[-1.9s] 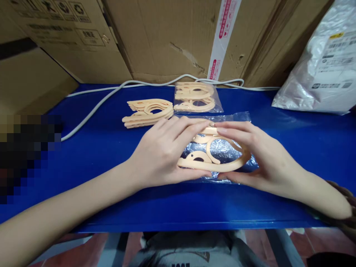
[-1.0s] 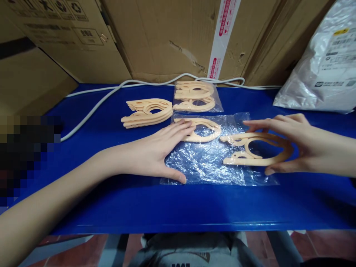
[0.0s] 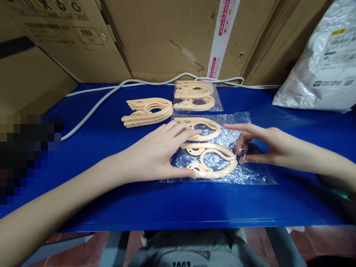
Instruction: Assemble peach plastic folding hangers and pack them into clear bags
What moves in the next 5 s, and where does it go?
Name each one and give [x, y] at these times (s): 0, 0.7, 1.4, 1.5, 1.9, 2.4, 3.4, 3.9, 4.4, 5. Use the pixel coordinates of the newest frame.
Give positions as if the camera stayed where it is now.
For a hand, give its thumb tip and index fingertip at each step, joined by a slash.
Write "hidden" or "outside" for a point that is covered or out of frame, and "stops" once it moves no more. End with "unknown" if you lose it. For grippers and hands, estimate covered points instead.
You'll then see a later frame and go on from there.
peach folding hanger: [207, 160] [199, 158] [196, 158] stops
peach folding hanger: [149, 108] [149, 108] [149, 108] [149, 108] [149, 108] [149, 108] [171, 105] [214, 152] [234, 136] [270, 133]
left hand: [198, 176]/[200, 135] [196, 172]/[201, 136] [196, 171]/[201, 135] [197, 171]/[200, 134] [191, 176]/[200, 131] [175, 135]/[180, 98] [171, 128]/[166, 80] [208, 169]/[217, 127] [208, 164]/[214, 114] [179, 127]/[187, 120]
right hand: [240, 160]/[220, 127] [230, 159]/[216, 132] [225, 161]/[214, 131] [225, 161]/[214, 131] [226, 160]/[215, 131] [230, 149]/[220, 126] [240, 132]/[234, 110] [221, 175]/[213, 133] [236, 157]/[232, 110] [271, 140]/[258, 109]

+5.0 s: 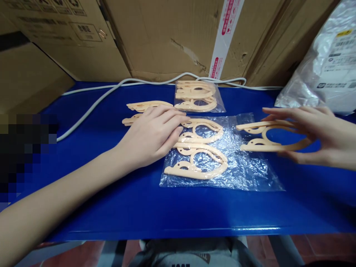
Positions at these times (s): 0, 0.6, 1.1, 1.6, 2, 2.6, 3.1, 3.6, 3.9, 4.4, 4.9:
peach folding hanger: [275, 136] [230, 138] [218, 135] [205, 132] [200, 131] stops
left hand: [181, 129]/[189, 121] [169, 124]/[182, 122] [170, 124]/[177, 120] [168, 123]/[175, 117] [175, 126]/[178, 115] [170, 125]/[176, 114] [174, 119]/[178, 116] [175, 117]/[180, 116] [173, 120]/[172, 119] [170, 137]/[162, 141] [157, 112]/[154, 97]
right hand: [276, 143]/[262, 111] [237, 153]/[230, 117] [241, 147]/[234, 115] [226, 142]/[225, 116] [223, 139]/[219, 118] [219, 137]/[216, 116] [219, 136]/[217, 117] [218, 135]/[217, 117] [218, 136]/[217, 117] [220, 135]/[218, 118] [221, 134]/[217, 119]

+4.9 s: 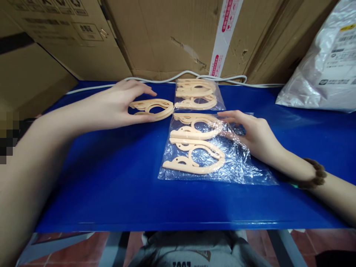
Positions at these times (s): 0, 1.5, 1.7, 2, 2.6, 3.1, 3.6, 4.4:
peach folding hanger: [150, 108] [254, 128] [258, 135] [263, 143] [234, 156] [210, 158] [205, 158] [203, 156]
left hand: [158, 110]/[155, 95] [211, 153]/[206, 121] [183, 155]/[155, 160] [175, 178]/[151, 171] [174, 174]/[159, 172] [175, 173]/[162, 172] [175, 172]/[161, 172] [174, 175]/[163, 173]
right hand: [221, 131]/[217, 116] [256, 150]/[253, 99] unknown

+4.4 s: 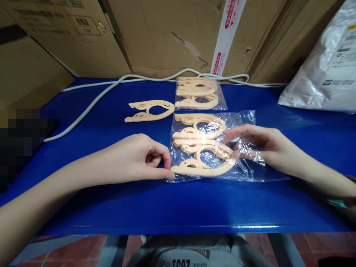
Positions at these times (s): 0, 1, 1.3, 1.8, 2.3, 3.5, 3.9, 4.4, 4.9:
peach folding hanger: [150, 111] [150, 111] [150, 111] [150, 110] [149, 109] [216, 142] stops
left hand: [175, 177]/[163, 175] [172, 148]/[170, 147] [171, 140]/[162, 142] [154, 117]/[143, 91] [151, 117]/[141, 88] [213, 162]/[234, 137] [205, 165]/[225, 136] [204, 161]/[219, 138] [205, 162]/[218, 121]
right hand: [233, 154]/[221, 135] [232, 161]/[218, 136] [232, 162]/[218, 138] [237, 162]/[222, 142] [251, 138]/[239, 117] [247, 134]/[243, 104] [248, 139]/[241, 112] [248, 139]/[242, 115] [246, 141]/[242, 116]

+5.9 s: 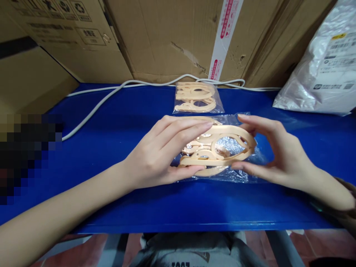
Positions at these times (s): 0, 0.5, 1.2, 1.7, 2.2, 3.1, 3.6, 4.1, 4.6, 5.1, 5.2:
peach folding hanger: [219, 146] [217, 146] [215, 137] [226, 128] [224, 134] [221, 141] [210, 139] [200, 138] [188, 131] stops
clear plastic bag: [219, 154] [219, 154] [219, 154] [219, 154] [216, 148] [217, 150] [217, 150] [217, 150] [220, 148] [216, 149] [210, 148]
left hand: [204, 164]/[217, 128] [206, 165]/[219, 128] [212, 148]/[203, 148] [206, 143]/[206, 133] [192, 134]/[193, 126] [198, 147]/[198, 127] [199, 149]/[199, 128] [200, 148]/[201, 130] [231, 174]/[237, 149] [230, 160]/[251, 125] [228, 159]/[251, 138]
right hand: [233, 162]/[237, 115] [226, 164]/[225, 128] [218, 157]/[219, 121] [231, 149]/[239, 100] unknown

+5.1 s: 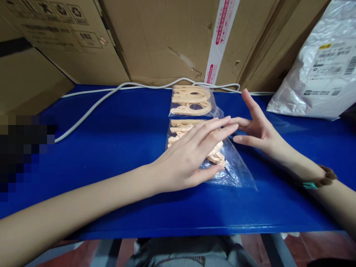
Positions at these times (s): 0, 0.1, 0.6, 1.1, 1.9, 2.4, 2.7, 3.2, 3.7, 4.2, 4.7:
peach folding hanger: [181, 134] [181, 134] [181, 134] [181, 134] [198, 139] [195, 123] [199, 65] [194, 80] [191, 83] stops
clear plastic bag: [209, 152] [203, 151] [199, 148] [198, 149] [203, 154] [201, 131] [201, 74] [195, 86] stops
left hand: [222, 164]/[241, 129] [221, 163]/[242, 142] [226, 177]/[223, 177] [227, 183]/[222, 178] [230, 192]/[221, 192] [228, 192]/[229, 181] [219, 107]/[219, 111] [210, 105]/[211, 104] [205, 104]/[215, 101] stops
right hand: [232, 138]/[240, 91] [229, 143]/[239, 91] [217, 150]/[212, 114] [213, 145]/[200, 128] [220, 134]/[215, 119] [224, 134]/[216, 106] [219, 81]/[218, 56] [208, 82]/[207, 74] [203, 79]/[202, 78] [203, 76]/[205, 84] [211, 66]/[210, 68]

